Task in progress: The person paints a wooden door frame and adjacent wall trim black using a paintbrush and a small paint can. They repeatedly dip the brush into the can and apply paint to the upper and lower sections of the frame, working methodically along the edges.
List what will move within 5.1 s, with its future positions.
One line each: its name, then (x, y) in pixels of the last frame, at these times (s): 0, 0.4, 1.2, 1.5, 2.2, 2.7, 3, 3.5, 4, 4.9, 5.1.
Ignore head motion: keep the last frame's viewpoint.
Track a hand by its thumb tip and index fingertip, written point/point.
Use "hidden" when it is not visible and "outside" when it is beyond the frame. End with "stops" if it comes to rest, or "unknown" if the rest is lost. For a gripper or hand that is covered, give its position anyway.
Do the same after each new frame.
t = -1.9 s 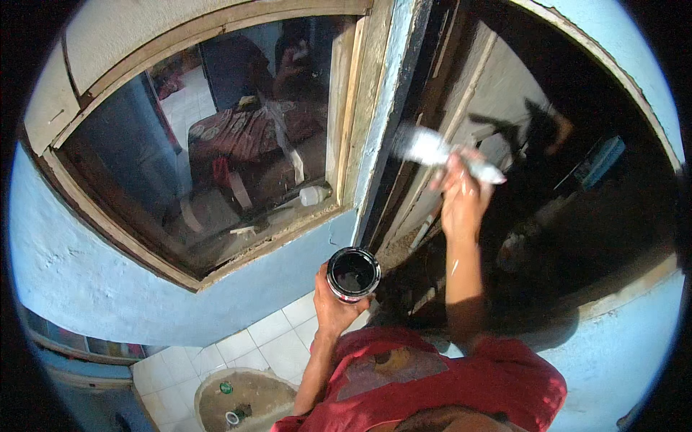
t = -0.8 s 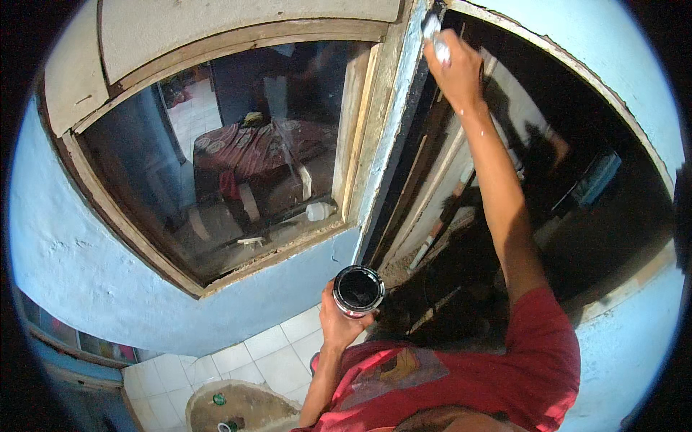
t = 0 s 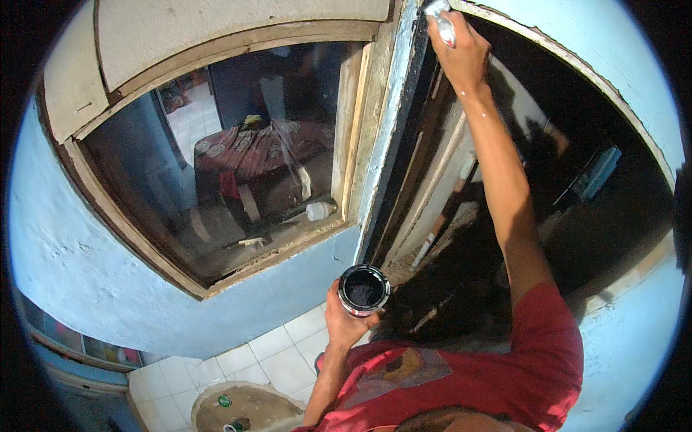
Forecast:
paintbrush with white-stained handle: (441, 18) (450, 20) (488, 38) (434, 21) (437, 16) (493, 41) (495, 43) (481, 194) (375, 309) (385, 300) (385, 304)
small can of black paint: (363, 291) (359, 293) (364, 292) (365, 292) (355, 297) (356, 295) (356, 295) (347, 296) (354, 314) (368, 307) (375, 309)
left hand: (380, 311)/(340, 280) (376, 313)/(337, 284) (381, 312)/(342, 280) (384, 315)/(345, 282) (372, 317)/(334, 288) (377, 316)/(337, 285) (375, 317)/(337, 285) (367, 318)/(324, 284) (370, 334)/(329, 293) (383, 330)/(345, 287) (389, 330)/(353, 288)
right hand: (429, 20)/(441, 15) (436, 22)/(451, 19) (473, 34)/(488, 35) (422, 19)/(437, 15) (422, 14)/(436, 15) (476, 33)/(492, 37) (475, 40)/(491, 42) (484, 197)/(492, 193) (374, 314)/(373, 304) (384, 306)/(385, 296) (380, 312)/(382, 302)

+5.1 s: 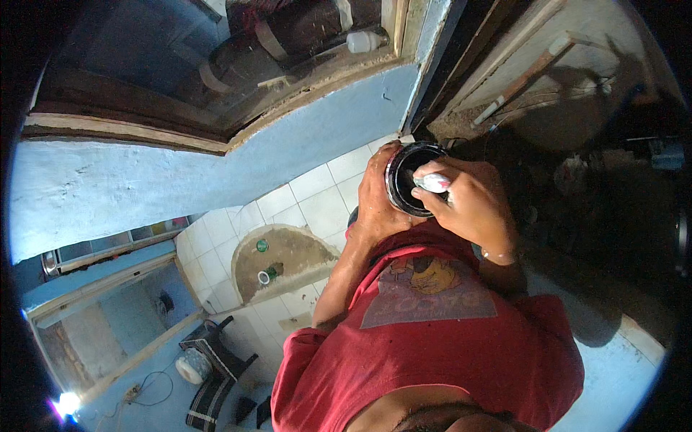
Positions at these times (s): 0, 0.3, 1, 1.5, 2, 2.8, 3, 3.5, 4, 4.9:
paintbrush with white-stained handle: (428, 181) (459, 190) (458, 202) (477, 208) (479, 214) (491, 204) (429, 200) (632, 91) hidden hidden
small can of black paint: (417, 179) (425, 180) (432, 191) (437, 196) (446, 199) (426, 187) (412, 182) (395, 164) (389, 170) (382, 178)
left hand: (428, 208)/(393, 147) (431, 213)/(397, 150) (439, 222)/(404, 162) (446, 227)/(406, 168) (445, 231)/(419, 171) (425, 218)/(400, 158) (417, 212)/(392, 156) (412, 198)/(372, 144) (409, 208)/(370, 153) (399, 210)/(362, 159)
right hand: (420, 190)/(426, 176) (458, 200)/(462, 184) (456, 212)/(460, 195) (473, 214)/(479, 202) (475, 221)/(476, 209) (475, 209)/(482, 198) (427, 202)/(433, 194) (620, 79)/(633, 91) unknown

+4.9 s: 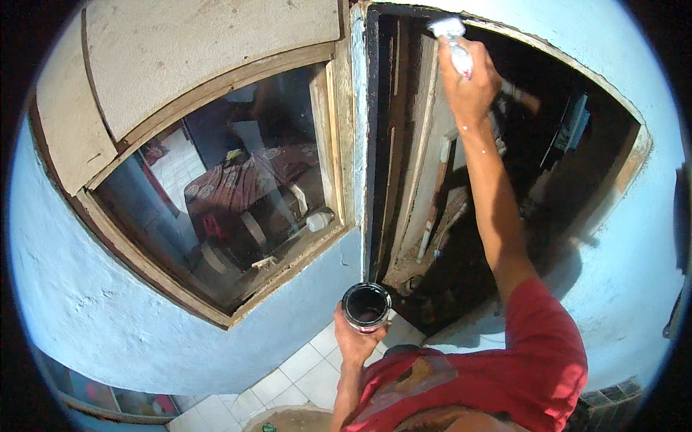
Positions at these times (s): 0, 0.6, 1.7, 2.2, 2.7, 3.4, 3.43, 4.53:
paintbrush with white-stained handle: (453, 42) (528, 70) (612, 124) (635, 167) (631, 137) (602, 112) (585, 100) (651, 166)
small can of black paint: (367, 307) (366, 307) (384, 299) (433, 258) (449, 245) (434, 254) (434, 254) (429, 258)
left hand: (389, 324)/(347, 300) (390, 325)/(347, 302) (406, 320)/(371, 289) (441, 284)/(426, 241) (444, 272)/(446, 231) (426, 279)/(435, 242) (425, 280)/(435, 243) (420, 284)/(430, 244)
right hand: (434, 40)/(450, 39) (508, 64)/(524, 69) (602, 114)/(613, 130) (636, 163)/(643, 169) (625, 120)/(632, 130) (599, 105)/(611, 113) (577, 91)/(590, 95) (654, 158)/(654, 160)

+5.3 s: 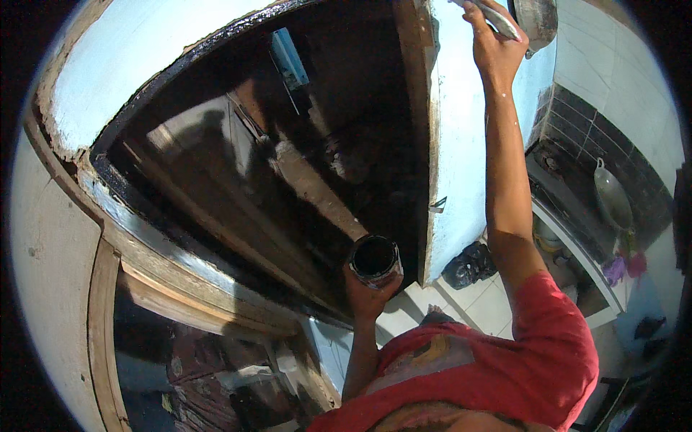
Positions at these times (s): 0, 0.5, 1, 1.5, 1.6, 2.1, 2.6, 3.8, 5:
paintbrush with white-stained handle: (481, 10) (459, 23) (451, 176) (440, 255) (440, 262) (421, 273) (423, 269) (450, 253) (463, 164)
small can of black paint: (375, 260) (384, 257) (386, 263) (404, 277) (407, 279) (418, 282) (414, 281) (413, 279) (406, 250)
left hand: (402, 277)/(367, 252) (408, 274)/(368, 248) (407, 282)/(363, 256) (424, 297)/(380, 260) (425, 301)/(381, 261) (435, 305)/(396, 263) (431, 301)/(391, 264) (429, 299)/(395, 262) (427, 272)/(385, 239)
right hand: (472, 7)/outside (459, 30)/(459, 24) (442, 180)/(443, 171) (432, 270)/(438, 250) (434, 276)/(440, 257) (419, 282)/(424, 269) (421, 278)/(426, 266) (438, 261)/(446, 258) (482, 164)/(477, 165)

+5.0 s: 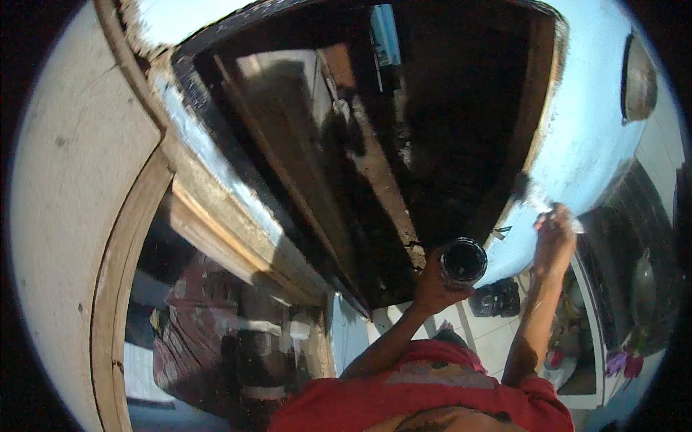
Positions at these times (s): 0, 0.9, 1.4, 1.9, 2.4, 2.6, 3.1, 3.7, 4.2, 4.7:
paintbrush with white-stained handle: (545, 204) (584, 58) (586, 56) (575, 99) (590, 49) (582, 100) (575, 96) (553, 173) (578, 115) (578, 58)
small can of black paint: (462, 264) (435, 270) (435, 273) (437, 273) (445, 278) (442, 279) (445, 279) (438, 277) (443, 281) (443, 278)
left hand: (471, 293)/(446, 246) (448, 293)/(424, 258) (449, 298)/(426, 264) (449, 299)/(425, 262) (458, 301)/(436, 264) (455, 303)/(432, 266) (458, 304)/(434, 267) (450, 303)/(423, 261) (455, 305)/(433, 267) (455, 304)/(433, 264)
right hand: (561, 212)/(556, 210) (597, 65)/(593, 61) (596, 61)/(592, 57) (571, 96)/(573, 96) (591, 51)/(590, 51) (576, 91)/(579, 90) (568, 89)/(573, 88) (551, 169)/(552, 168) (572, 112)/(574, 109) (590, 65)/(589, 66)

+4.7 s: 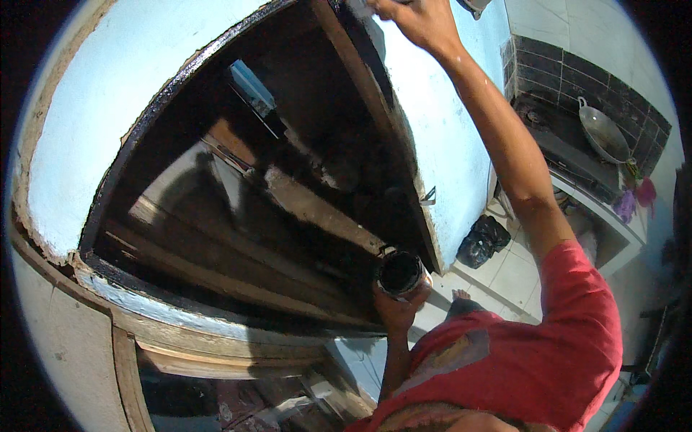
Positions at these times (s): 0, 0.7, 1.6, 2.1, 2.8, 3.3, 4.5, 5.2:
paintbrush with white-stained handle: (368, 4) (413, 92) (410, 110) (421, 132) (423, 121) (435, 173) (435, 174) (440, 188)
small can of black paint: (401, 274) (400, 273) (399, 277) (401, 264) (403, 241) (397, 235) (395, 242) (391, 245)
left hand: (427, 288)/(385, 269) (426, 287)/(383, 268) (424, 290)/(383, 274) (427, 279)/(389, 261) (424, 255)/(393, 240) (416, 253)/(388, 227) (415, 259)/(393, 235) (408, 262)/(385, 236)
right hand: (382, 0)/(384, 1) (402, 92)/(409, 89) (407, 115)/(408, 110) (415, 139)/(415, 131) (420, 129)/(420, 123) (435, 177)/(436, 173) (433, 175)/(433, 171) (437, 191)/(438, 188)

